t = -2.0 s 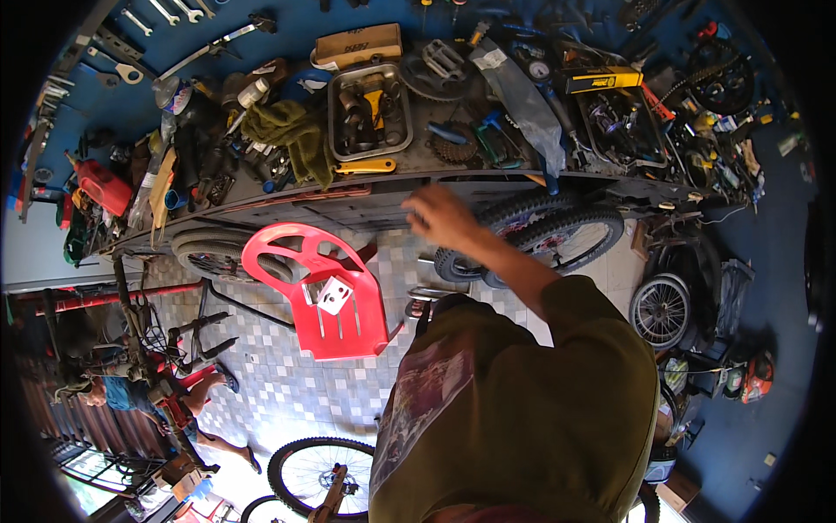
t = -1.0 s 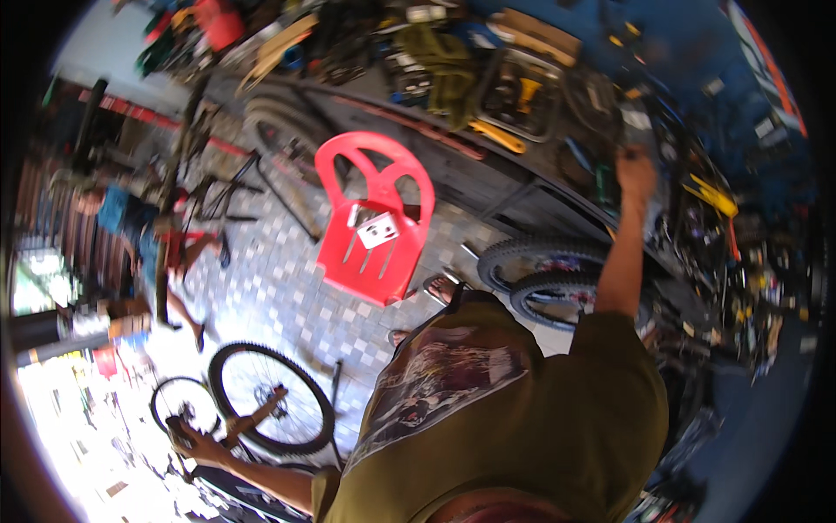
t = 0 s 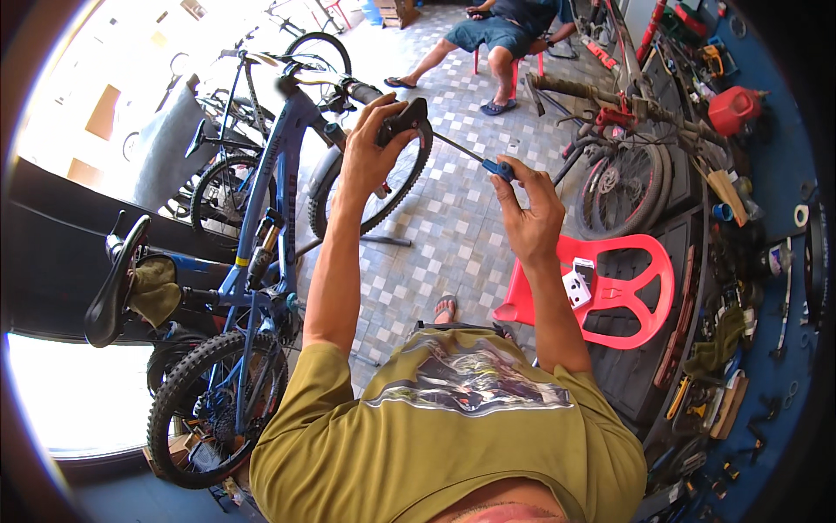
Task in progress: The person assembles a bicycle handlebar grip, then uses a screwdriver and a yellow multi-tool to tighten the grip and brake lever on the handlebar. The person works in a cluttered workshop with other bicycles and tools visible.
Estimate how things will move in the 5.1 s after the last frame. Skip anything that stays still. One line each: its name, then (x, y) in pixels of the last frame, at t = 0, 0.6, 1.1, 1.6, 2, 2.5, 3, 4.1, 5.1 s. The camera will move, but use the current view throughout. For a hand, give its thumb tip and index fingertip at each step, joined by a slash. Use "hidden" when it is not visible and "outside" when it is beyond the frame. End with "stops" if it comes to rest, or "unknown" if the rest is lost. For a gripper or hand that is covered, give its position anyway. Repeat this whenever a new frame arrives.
black bar-end mirror: (410, 115) (412, 115) (416, 112) (418, 110) (418, 111) (422, 110) (421, 109) (428, 118) (426, 102)
blue mountain bike with gold handlebar: (272, 170) (263, 170) (263, 166) (270, 162) (268, 159) (262, 158) (261, 162) (270, 126) (273, 110)
left hand: (413, 135)/(404, 104) (416, 134)/(405, 105) (422, 131)/(408, 102) (423, 130)/(407, 99) (422, 132)/(398, 95) (426, 132)/(401, 98) (429, 129)/(407, 97) (443, 137)/(422, 105) (409, 66)/(406, 62)
right hand: (496, 178)/(503, 156) (492, 167)/(497, 143) (487, 167)/(507, 137) (488, 173)/(502, 149) (489, 183)/(502, 155) (493, 179)/(502, 154) (492, 175)/(504, 152) (519, 203)/(530, 161) (503, 181)/(510, 146)

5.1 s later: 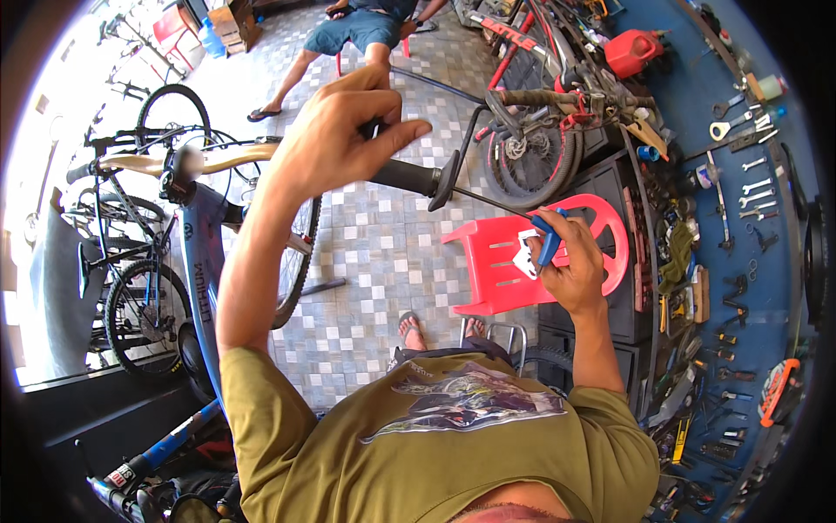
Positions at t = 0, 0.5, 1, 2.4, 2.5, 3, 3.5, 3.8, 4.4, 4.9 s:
blue mountain bike with gold handlebar: (202, 255) (202, 255) (207, 239) (205, 237) stops
left hand: (408, 126)/(395, 118) (426, 226)/(468, 142) (426, 216)/(447, 154) (422, 211)/(447, 153) (422, 212)/(447, 153) (422, 210)/(447, 153) stops
right hand: (531, 241)/(545, 208) (539, 247)/(542, 203) (542, 243)/(544, 198) (545, 215)/(547, 185) (547, 212)/(549, 184) (533, 239)/(542, 199) (542, 224)/(541, 198) (551, 212)/(546, 192) (548, 237)/(548, 205) (550, 216)/(541, 208)

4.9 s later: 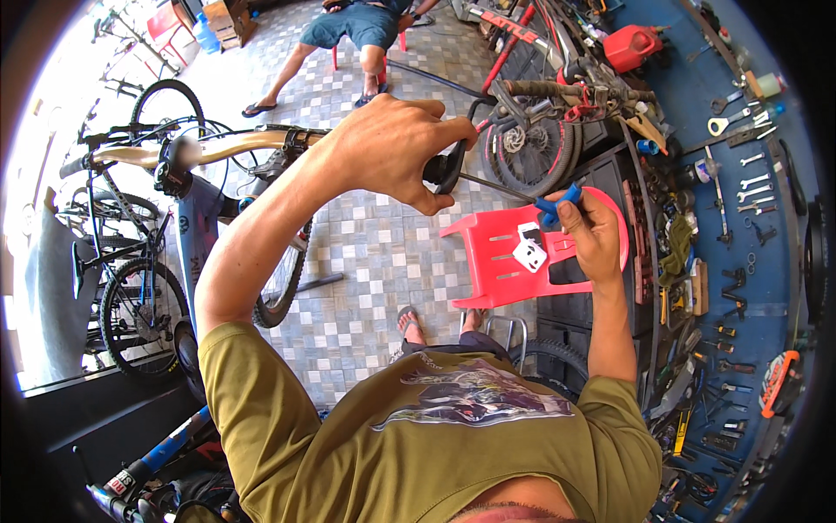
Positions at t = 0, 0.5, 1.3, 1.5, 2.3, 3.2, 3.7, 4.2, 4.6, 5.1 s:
right hand: (560, 204)/(549, 197) (559, 201)/(553, 184) (544, 219)/(553, 190) (543, 218)/(551, 196) (562, 208)/(558, 184) (561, 194)/(549, 195) (561, 196)/(554, 176) (545, 212)/(551, 185) (559, 190)/(540, 183) (554, 223)/(557, 190)

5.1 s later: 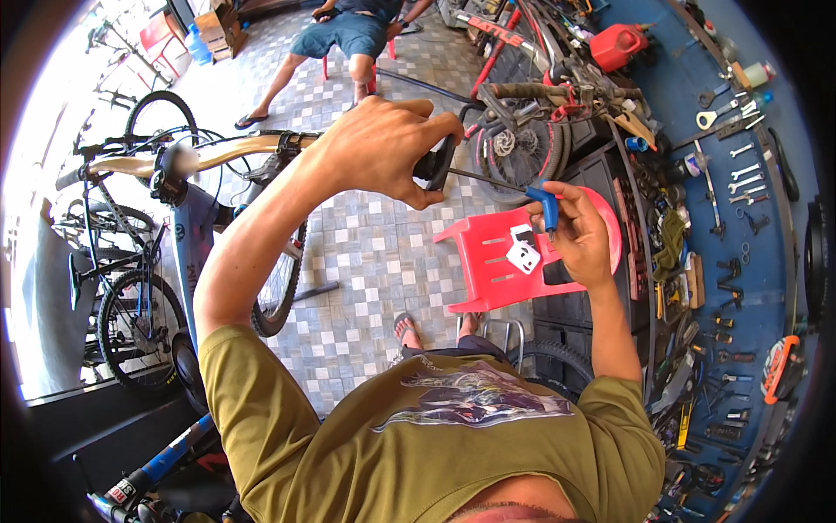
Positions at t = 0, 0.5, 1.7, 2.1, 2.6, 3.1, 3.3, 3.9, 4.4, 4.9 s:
blue T-handle hex key: (538, 196) (537, 196) (526, 266) (501, 317) (564, 318) (564, 319) (555, 322) (570, 311) (561, 310) (347, 354)
black bar-end mirror: hidden hidden (244, 257) (467, 337) (545, 324) (552, 335) (541, 341) (551, 327) (535, 322) (319, 344)
blue mountain bike with gold handlebar: (193, 235) (193, 235) (203, 301) stops
left hand: (428, 192)/(448, 134) (427, 192)/(448, 134) (199, 193)/(221, 145) (468, 311)/(470, 305) (561, 323)/(549, 303) (563, 344)/(545, 322) (546, 352)/(527, 333) (486, 349)/(477, 332) (469, 284)/(453, 252) (298, 319)/(307, 316)
right hand: (543, 220)/(544, 188) (541, 203)/(539, 187) (522, 269)/(520, 276) (483, 338)/(489, 326) (547, 332)/(551, 320) (553, 340)/(549, 327) (544, 346)/(539, 333) (557, 329)/(554, 321) (540, 327)/(538, 314) (331, 368)/(334, 343)

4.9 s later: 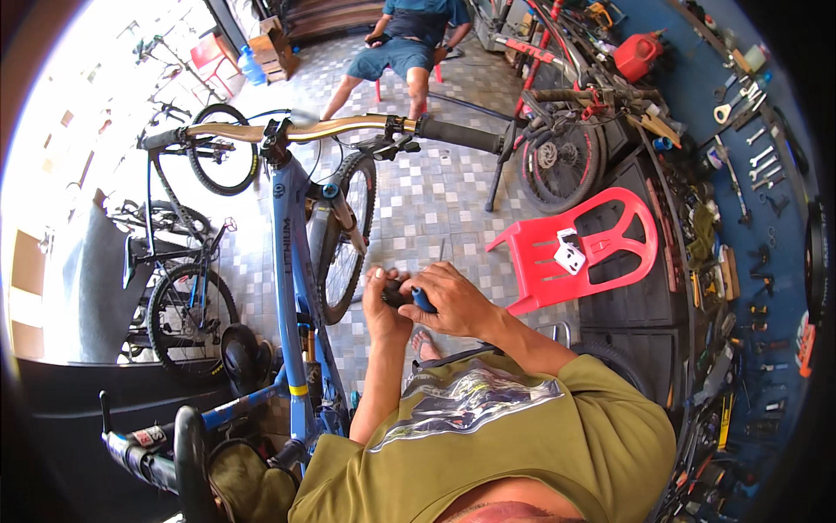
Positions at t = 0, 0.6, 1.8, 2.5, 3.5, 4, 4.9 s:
blue T-handle hex key: (422, 298) (384, 281) (370, 303) (378, 308) (377, 310) (382, 311) (385, 307)
black bar-end mirror: (507, 143) (507, 143) hidden hidden hidden hidden (505, 107)
black bar-end mirror: (396, 293) (384, 288) (363, 316) (372, 321) (371, 323) (373, 323) (377, 318)
blue mountain bike with gold handlebar: (290, 242) (290, 242) (291, 228) (288, 232) (283, 229) (286, 229) (290, 222)
left hand: (378, 272)/(385, 272) (362, 261)/(385, 265) (352, 294)/(367, 297) (359, 298)/(374, 303) (361, 302)/(373, 306) (362, 301)/(375, 306) (367, 297)/(380, 301)
right hand: (407, 311)/(411, 289) (382, 256)/(389, 202) (433, 88)/(441, 86) (422, 101)/(431, 89) (426, 103)/(430, 94) (425, 107)/(429, 90) (499, 130)/(501, 93)

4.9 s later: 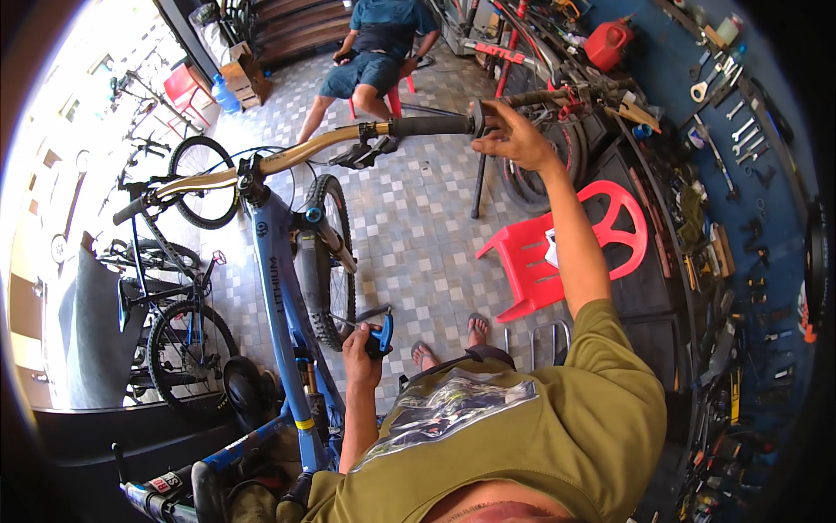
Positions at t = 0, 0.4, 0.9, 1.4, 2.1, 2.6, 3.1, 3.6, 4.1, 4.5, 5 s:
blue T-handle hex key: (380, 333) (377, 335) (380, 338) (387, 336) (450, 285) (540, 301) (656, 280) (668, 258) (666, 251) stops
black bar-end mirror: (477, 120) (479, 130) (479, 136) (481, 137) (485, 147) (489, 155) stops
black bar-end mirror: (374, 345) (370, 346) (373, 349) (378, 346) (452, 302) (533, 292) (647, 279) (658, 263) (656, 254) (650, 251) (649, 252)
blue mountain bike with gold handlebar: (274, 261) (275, 265) (274, 266) (275, 267) (290, 272) stops
left hand: (361, 326)/(374, 328) (357, 325)/(371, 329) (361, 328)/(373, 330) (368, 323)/(381, 328) (456, 289)/(453, 297) (535, 271)/(535, 268) (643, 286)/(642, 255) (652, 281)/(659, 236) (648, 274)/(658, 227) (645, 271)/(654, 223) (641, 272)/(651, 224)
right hand: (473, 144)/(471, 104) (469, 152)/(468, 113) (468, 161)/(469, 122) (469, 165)/(471, 123) (442, 324)/(441, 269) (531, 302)/(534, 288) (645, 287)/(649, 274) (652, 278)/(658, 256) (647, 268)/(657, 243) (644, 268)/(649, 242) (644, 270)/(648, 243)

